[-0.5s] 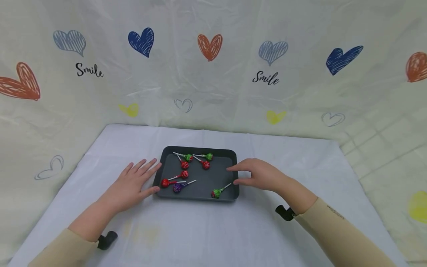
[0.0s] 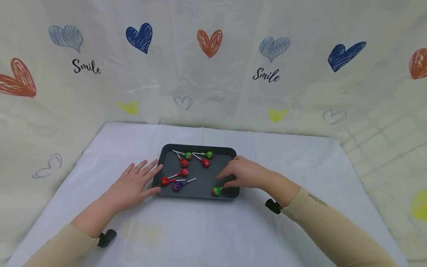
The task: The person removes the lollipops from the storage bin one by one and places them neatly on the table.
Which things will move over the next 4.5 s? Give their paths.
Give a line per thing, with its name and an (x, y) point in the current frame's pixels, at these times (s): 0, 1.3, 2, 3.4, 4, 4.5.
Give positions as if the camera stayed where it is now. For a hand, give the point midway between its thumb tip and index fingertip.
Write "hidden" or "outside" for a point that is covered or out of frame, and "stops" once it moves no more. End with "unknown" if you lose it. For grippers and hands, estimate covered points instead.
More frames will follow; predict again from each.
green lollipop: (217, 191) (213, 185) (230, 167) (247, 175) stops
right hand: (226, 185) (215, 187) (234, 169) (253, 174) stops

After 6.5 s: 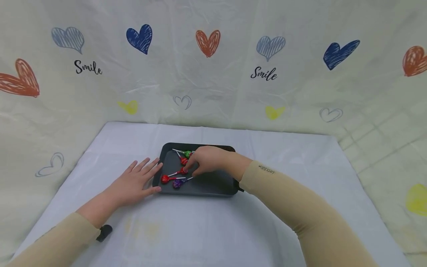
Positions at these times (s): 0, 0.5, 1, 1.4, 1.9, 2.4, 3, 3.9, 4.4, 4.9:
purple lollipop: (178, 183) (178, 183) (178, 184) (182, 182) (186, 181) (193, 173) (214, 161) (257, 164) (255, 170) (254, 172)
right hand: (195, 175) (182, 183) (181, 188) (186, 187) (189, 187) (195, 178) (218, 162) (261, 165) (259, 171) (260, 170)

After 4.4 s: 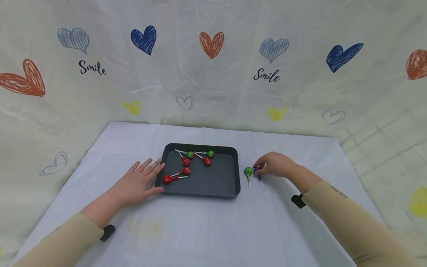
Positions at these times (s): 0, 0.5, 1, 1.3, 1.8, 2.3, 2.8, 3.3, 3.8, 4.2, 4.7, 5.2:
red lollipop: (207, 161) (207, 161) (207, 161) (207, 161) (207, 161) (207, 161) (206, 162) (206, 162) (211, 170) (213, 173) stops
right hand: (261, 173) (262, 172) (262, 171) (261, 165) (239, 157) (218, 159) (212, 163) (213, 165) (217, 172) stops

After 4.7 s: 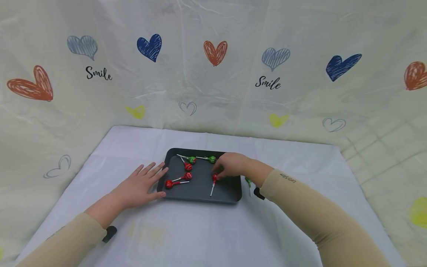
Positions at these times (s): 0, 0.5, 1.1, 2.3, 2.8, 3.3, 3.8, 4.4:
red lollipop: (215, 179) (216, 178) (218, 172) (271, 175) (267, 180) stops
right hand: (220, 177) (220, 179) (221, 172) (276, 175) (272, 179) (269, 177) (263, 168) (234, 161)

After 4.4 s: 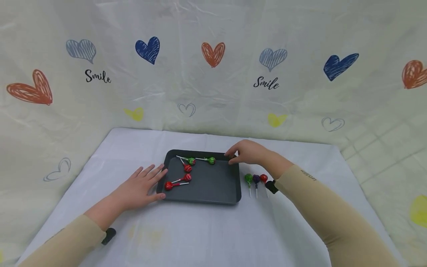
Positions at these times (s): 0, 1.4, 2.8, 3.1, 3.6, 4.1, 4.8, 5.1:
green lollipop: (211, 160) (213, 163) (219, 174) (219, 174) (220, 168) (232, 163) (273, 172) (276, 175)
right hand: (233, 161) (219, 165) (224, 174) (223, 176) (225, 169) (237, 164) (277, 173) (280, 175)

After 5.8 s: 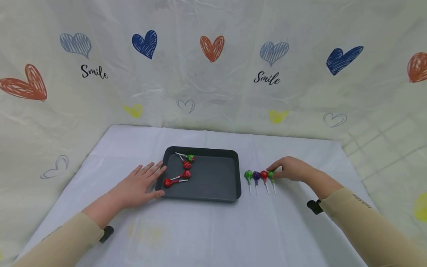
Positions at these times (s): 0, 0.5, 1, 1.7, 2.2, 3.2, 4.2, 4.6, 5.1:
green lollipop: (191, 158) (191, 158) (191, 158) (191, 158) (191, 157) (214, 166) (218, 171) stops
right hand: (275, 175) (272, 168) (246, 163) (208, 160) (198, 159) (218, 169) (223, 170) stops

